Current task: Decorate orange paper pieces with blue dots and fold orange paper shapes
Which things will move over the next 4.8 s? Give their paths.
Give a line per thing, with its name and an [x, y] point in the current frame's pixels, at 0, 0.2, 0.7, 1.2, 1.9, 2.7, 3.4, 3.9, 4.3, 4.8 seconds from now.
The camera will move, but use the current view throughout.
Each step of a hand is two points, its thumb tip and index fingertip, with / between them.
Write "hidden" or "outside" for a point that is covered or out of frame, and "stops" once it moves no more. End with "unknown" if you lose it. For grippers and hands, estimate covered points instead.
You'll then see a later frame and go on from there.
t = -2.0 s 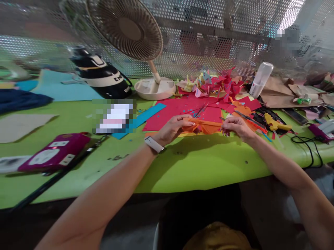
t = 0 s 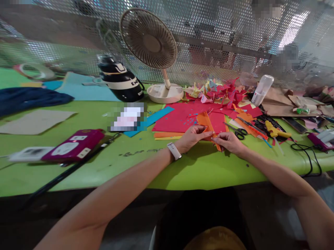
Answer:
right hand: [211, 139]/[216, 146] [211, 139]/[217, 146] [210, 139]/[217, 146] [210, 139]/[217, 146] [211, 140]/[215, 146] [215, 144]/[210, 143] [213, 141]/[214, 142] [213, 138]/[214, 140] [213, 138]/[216, 140] [213, 137]/[218, 139]

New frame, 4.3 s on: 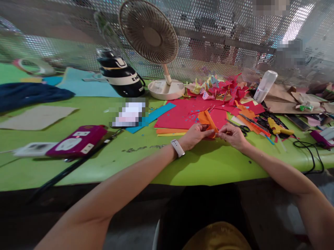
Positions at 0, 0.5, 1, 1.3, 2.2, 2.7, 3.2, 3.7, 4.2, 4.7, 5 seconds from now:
folded orange paper shape: [209, 122] [209, 122] [210, 123] [210, 123] [210, 125] [208, 125] [207, 124] [205, 121] [203, 119] [199, 115] [194, 113]
left hand: [218, 132]/[217, 131] [218, 132]/[217, 131] [218, 134]/[218, 131] [218, 135]/[219, 131] [218, 136]/[218, 132] [217, 130]/[214, 130] [216, 127]/[214, 130] [214, 124]/[212, 125] [211, 126]/[210, 126] [206, 120]/[204, 119] [204, 118]/[201, 118]
right hand: [216, 135]/[218, 137] [215, 133]/[220, 136] [215, 133]/[221, 135] [215, 133]/[222, 134] [216, 133]/[223, 134] [215, 133]/[221, 135] [215, 131]/[219, 136] [219, 126]/[222, 130] [226, 127]/[227, 128] [239, 121]/[237, 121] [244, 132]/[241, 127]

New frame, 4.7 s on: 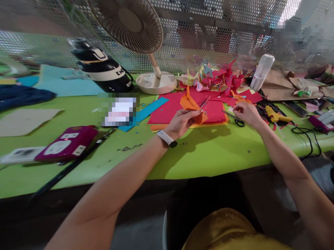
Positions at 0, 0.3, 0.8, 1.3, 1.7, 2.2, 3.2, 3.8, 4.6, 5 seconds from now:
folded orange paper shape: [193, 108] [188, 105] [193, 110] [185, 105] [188, 110] [193, 112] [200, 121] [204, 126] stops
black-handled scissors: [237, 120] [237, 120] [234, 110] [234, 108] [220, 112] [223, 121] [218, 129] [219, 134] [221, 135] [223, 136]
left hand: [201, 112]/[199, 112] [198, 110]/[195, 110] [201, 115]/[201, 116] [196, 111]/[193, 114] [198, 116]/[196, 116] [201, 119]/[198, 116] [210, 130]/[206, 129] [211, 136]/[208, 135] [211, 133]/[208, 136] unknown
right hand: [236, 111]/[234, 111] [241, 122]/[239, 118] [244, 123]/[240, 115] [245, 121]/[239, 119] [234, 129]/[227, 124] [234, 130]/[228, 127] [232, 136]/[225, 135] [231, 138]/[225, 137] [232, 139]/[225, 138] [232, 140]/[226, 141]

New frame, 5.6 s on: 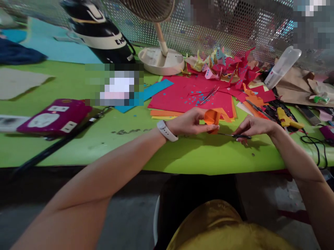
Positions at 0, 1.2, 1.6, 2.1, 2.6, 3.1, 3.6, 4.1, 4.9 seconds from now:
folded orange paper shape: [212, 119] [207, 104] [207, 105] [210, 107] [209, 107] [209, 107] [211, 106] [214, 117] [225, 107]
black-handled scissors: [234, 136] [244, 113] [244, 113] [244, 113] [244, 113] [244, 113] [244, 113] hidden hidden
left hand: [218, 130]/[215, 130] [219, 110]/[218, 114] [218, 111]/[217, 117] [222, 118]/[220, 119] [222, 117]/[220, 119] [222, 116]/[220, 120] [216, 107]/[219, 115] [222, 123]/[221, 124] [218, 119]/[221, 116]
right hand: [241, 140]/[234, 139] [219, 121]/[220, 126] [215, 119]/[218, 128] [218, 121]/[220, 129] [216, 121]/[219, 129] [214, 126]/[218, 133] [213, 124]/[216, 130] [227, 109]/[225, 105] [238, 101]/[237, 101]

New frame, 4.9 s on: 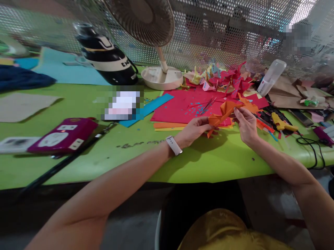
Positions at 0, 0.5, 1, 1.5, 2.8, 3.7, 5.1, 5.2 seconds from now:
folded orange paper shape: [222, 115] [216, 122] [219, 119] [217, 118] [214, 121] [212, 114] [211, 122] [214, 124]
left hand: [217, 127]/[219, 124] [209, 117]/[212, 113] [203, 116]/[205, 101] [214, 118]/[215, 121] [219, 128]/[216, 121] [216, 123]/[209, 114] [192, 106]/[189, 100] [194, 107]/[190, 101]
right hand: [234, 110]/[233, 109] [236, 106]/[224, 114] [225, 120]/[224, 117] [223, 120]/[222, 118] [222, 121]/[220, 120] [219, 122]/[220, 124] [225, 124]/[223, 124] [225, 123]/[223, 121]

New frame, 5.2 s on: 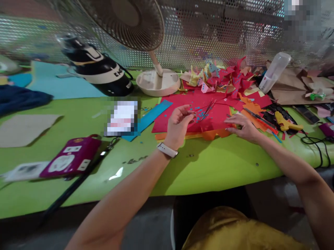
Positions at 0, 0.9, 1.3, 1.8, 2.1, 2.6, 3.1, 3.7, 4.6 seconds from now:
yellow hot glue gun: [285, 124] [285, 124] [283, 123] [284, 122] [287, 121] [293, 111] [243, 109] [235, 124] hidden
left hand: [194, 114]/[189, 108] [197, 117]/[198, 113] [205, 136]/[209, 133] [209, 135]/[207, 136] [209, 137]/[209, 133] [208, 137]/[205, 136] [211, 140]/[207, 138] [205, 141]/[199, 142] [203, 144]/[199, 142]
right hand: [227, 128]/[225, 125] [276, 113]/[270, 108] [291, 130]/[288, 121] [289, 127]/[291, 120] [291, 126]/[293, 119] [280, 116]/[283, 114] [234, 120]/[234, 115] [232, 136]/[227, 129] unknown

